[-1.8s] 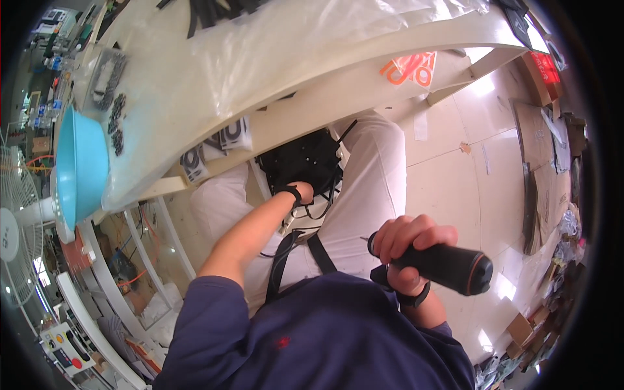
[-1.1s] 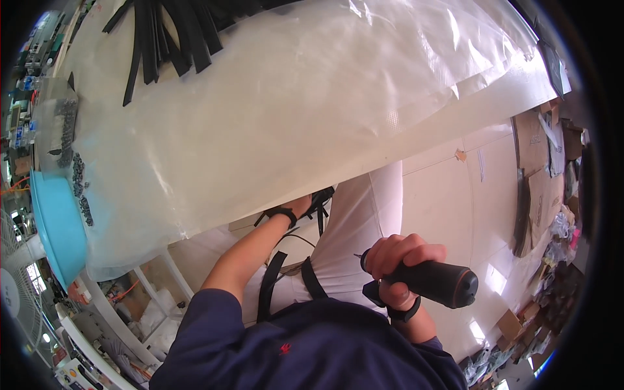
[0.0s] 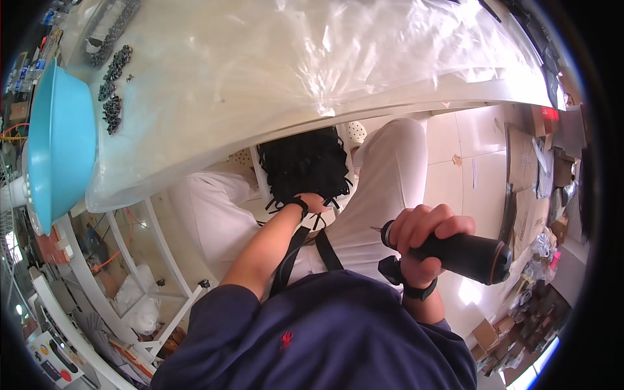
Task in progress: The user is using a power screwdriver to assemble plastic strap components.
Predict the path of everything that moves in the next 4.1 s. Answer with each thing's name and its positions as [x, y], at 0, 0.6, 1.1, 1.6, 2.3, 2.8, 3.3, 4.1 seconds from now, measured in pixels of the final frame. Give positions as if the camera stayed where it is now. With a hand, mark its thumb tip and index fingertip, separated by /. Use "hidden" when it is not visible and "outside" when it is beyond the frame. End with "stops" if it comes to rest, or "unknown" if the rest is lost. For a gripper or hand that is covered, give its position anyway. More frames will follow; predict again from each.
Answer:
black power screwdriver: [449, 251] [436, 230] [469, 193] [397, 155] [398, 149] [398, 149] [404, 141] [410, 152]
bunch of black tags with straps: hidden hidden hidden [510, 8] [510, 5] hidden hidden outside
left hand: [328, 210]/[320, 204] [318, 217]/[315, 206] [513, 167]/[514, 131] unknown
right hand: [435, 273]/[443, 228] [402, 247]/[418, 213] [462, 187]/[461, 181] [390, 147]/[386, 149] [391, 140]/[388, 145] [394, 136]/[391, 141] [399, 129]/[396, 133] [407, 138]/[405, 141]

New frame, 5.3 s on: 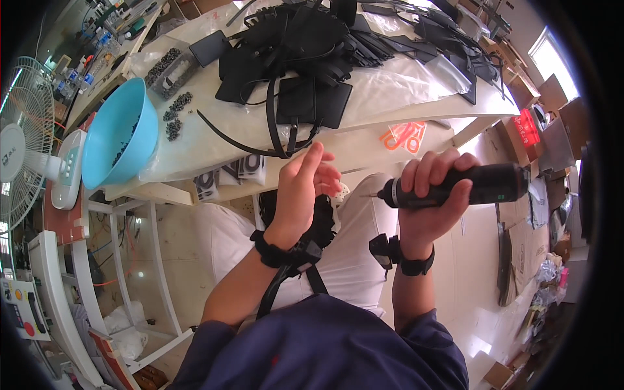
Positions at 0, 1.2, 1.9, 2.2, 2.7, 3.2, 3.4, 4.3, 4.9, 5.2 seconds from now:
black power screwdriver: [453, 186] [372, 67] [375, 76] [387, 89] [424, 128] [424, 255] [414, 269] [381, 235] [400, 184] [404, 184]
black tag with strap: [297, 101] [299, 104] [299, 109] [298, 117] [297, 142] [330, 234] [338, 249] [317, 253] [300, 222] [307, 225]
left hand: [318, 148]/[334, 163] [312, 145]/[329, 144] [313, 153]/[327, 148] [311, 161]/[330, 155] [307, 184]/[327, 179] [301, 226]/[314, 228] [299, 229]/[311, 238] [293, 223]/[300, 237] [303, 238]/[301, 238] [308, 239]/[307, 235]
right hand: [468, 183]/[459, 161] [341, 58]/[339, 68] [328, 83]/[335, 65] [329, 96]/[332, 101] [351, 125]/[352, 118] [398, 261]/[408, 185] [409, 287]/[414, 202] [401, 240]/[377, 180] [398, 181]/[398, 166] [393, 185]/[399, 172]

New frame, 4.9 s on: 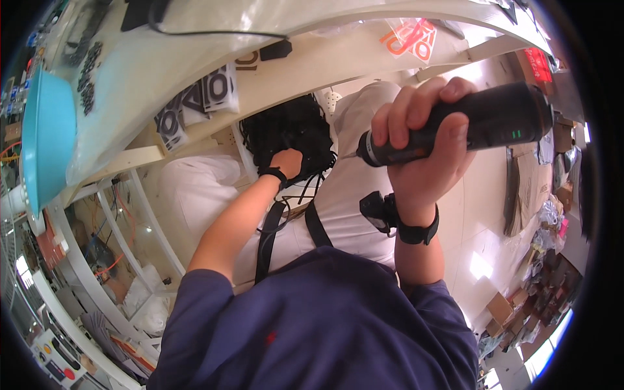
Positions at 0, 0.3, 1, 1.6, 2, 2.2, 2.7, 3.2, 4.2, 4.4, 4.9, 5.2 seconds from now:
black power screwdriver: [455, 125] [456, 120] [477, 323] [411, 374] [410, 375] [409, 374] [405, 377] [398, 381] [396, 369] [398, 364] [428, 299] [450, 270]
black tag with strap: [291, 144] [300, 146] [290, 227] [303, 261] [316, 256] [316, 257] [317, 263] [317, 264] [315, 266] [314, 267] [282, 187] hidden
left hand: [297, 163]/[294, 162] [303, 161]/[301, 157] [277, 182]/[298, 186] [295, 242]/[303, 204] [307, 241]/[311, 206] [308, 242]/[309, 209] [309, 246]/[312, 216] [306, 246]/[312, 217] [303, 246]/[309, 219] [304, 244]/[307, 218] [285, 191]/[279, 161] [203, 84]/[200, 63]
right hand: [456, 120]/[448, 89] [442, 122]/[440, 96] [494, 387]/[533, 312] outside/[461, 368] outside/[460, 386] outside/[457, 384] outside/[452, 387] outside outside/[429, 368] outside/[432, 357] [422, 350]/[443, 253] [444, 319]/[456, 224]

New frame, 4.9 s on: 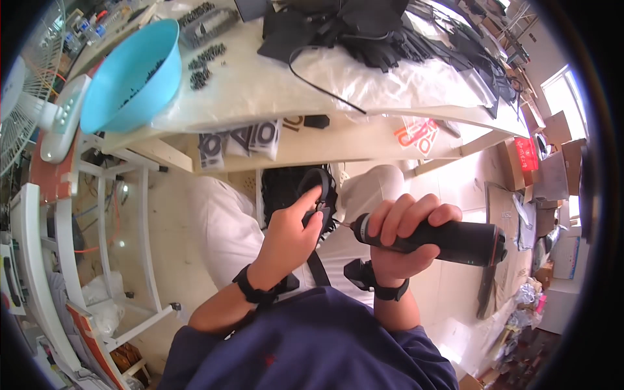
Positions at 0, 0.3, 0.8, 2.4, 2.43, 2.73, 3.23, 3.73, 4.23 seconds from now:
black power screwdriver: [431, 238] [440, 228] [440, 231] [455, 264] [455, 269] [453, 271] [436, 280] [425, 301] [421, 315]
black tag with strap: hidden hidden hidden [369, 193] [367, 202] [354, 214] [348, 212] [350, 204] [353, 202]
left hand: [319, 214]/[318, 193] [312, 116]/[311, 104] [351, 34]/[347, 24] [347, 213]/[354, 198] [349, 220]/[356, 204] [340, 240]/[352, 228] [336, 249]/[344, 237] [336, 252]/[340, 243] [337, 257]/[343, 241]
right hand: [437, 264]/[434, 219] [443, 248]/[439, 212] [424, 244]/[430, 215] [462, 284]/[458, 239] [466, 289]/[462, 242] [467, 306]/[468, 251] [449, 330]/[461, 267] [419, 357]/[445, 298] [417, 379]/[449, 328]

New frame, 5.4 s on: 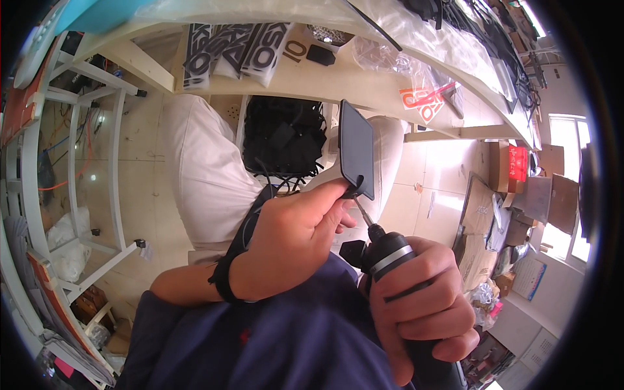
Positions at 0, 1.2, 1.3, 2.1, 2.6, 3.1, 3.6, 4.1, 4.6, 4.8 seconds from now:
black power screwdriver: [414, 312] [425, 300] [448, 278] [429, 214] [435, 256] [436, 247] [435, 247] [471, 232] [468, 215] [468, 218]
black tag with strap: [357, 149] [351, 165] [360, 171] [303, 299] [305, 315] [305, 311] [304, 312] [346, 181] outside outside
left hand: [340, 199]/[351, 192] [331, 200]/[342, 185] [328, 200]/[338, 187] [319, 256]/[307, 269] [328, 282]/[319, 290] [328, 278]/[319, 289] [325, 278]/[319, 290] [314, 189]/[315, 171] outside outside
right hand: outside/[448, 355] [401, 379]/[450, 332] [452, 350]/[485, 286] [477, 203]/[458, 184] [485, 270]/[469, 238] [486, 257]/[467, 224] [482, 260]/[463, 229] [502, 246]/[489, 216] [487, 229]/[466, 203] [482, 230]/[463, 202]

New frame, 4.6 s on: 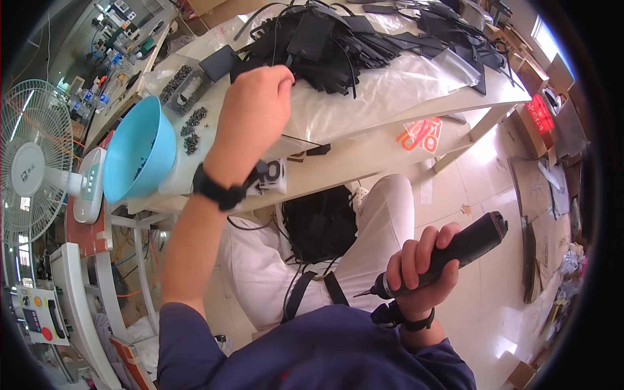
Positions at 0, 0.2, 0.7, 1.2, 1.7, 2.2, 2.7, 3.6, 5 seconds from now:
black power screwdriver: [441, 256] [444, 257] [459, 259] [445, 268] [422, 274] [412, 308] [400, 322] [388, 334] [409, 308]
black tag with strap: hidden hidden hidden [293, 138] [340, 224] [343, 244] [340, 248] [346, 243] [324, 236]
left hand: [290, 83]/[290, 79] [301, 61]/[296, 58] outside/[275, 1] [282, 165]/[270, 161] [324, 227]/[331, 232] [331, 282]/[339, 274] [332, 285]/[338, 276] [331, 287]/[337, 277] [298, 216]/[295, 199]
right hand: [462, 261]/[441, 243] [459, 263]/[440, 242] [485, 262]/[465, 240] [474, 273]/[454, 249] [453, 281]/[432, 251] [439, 354]/[446, 296] [412, 374]/[429, 317] [389, 385]/[406, 338] [394, 340]/[414, 290]

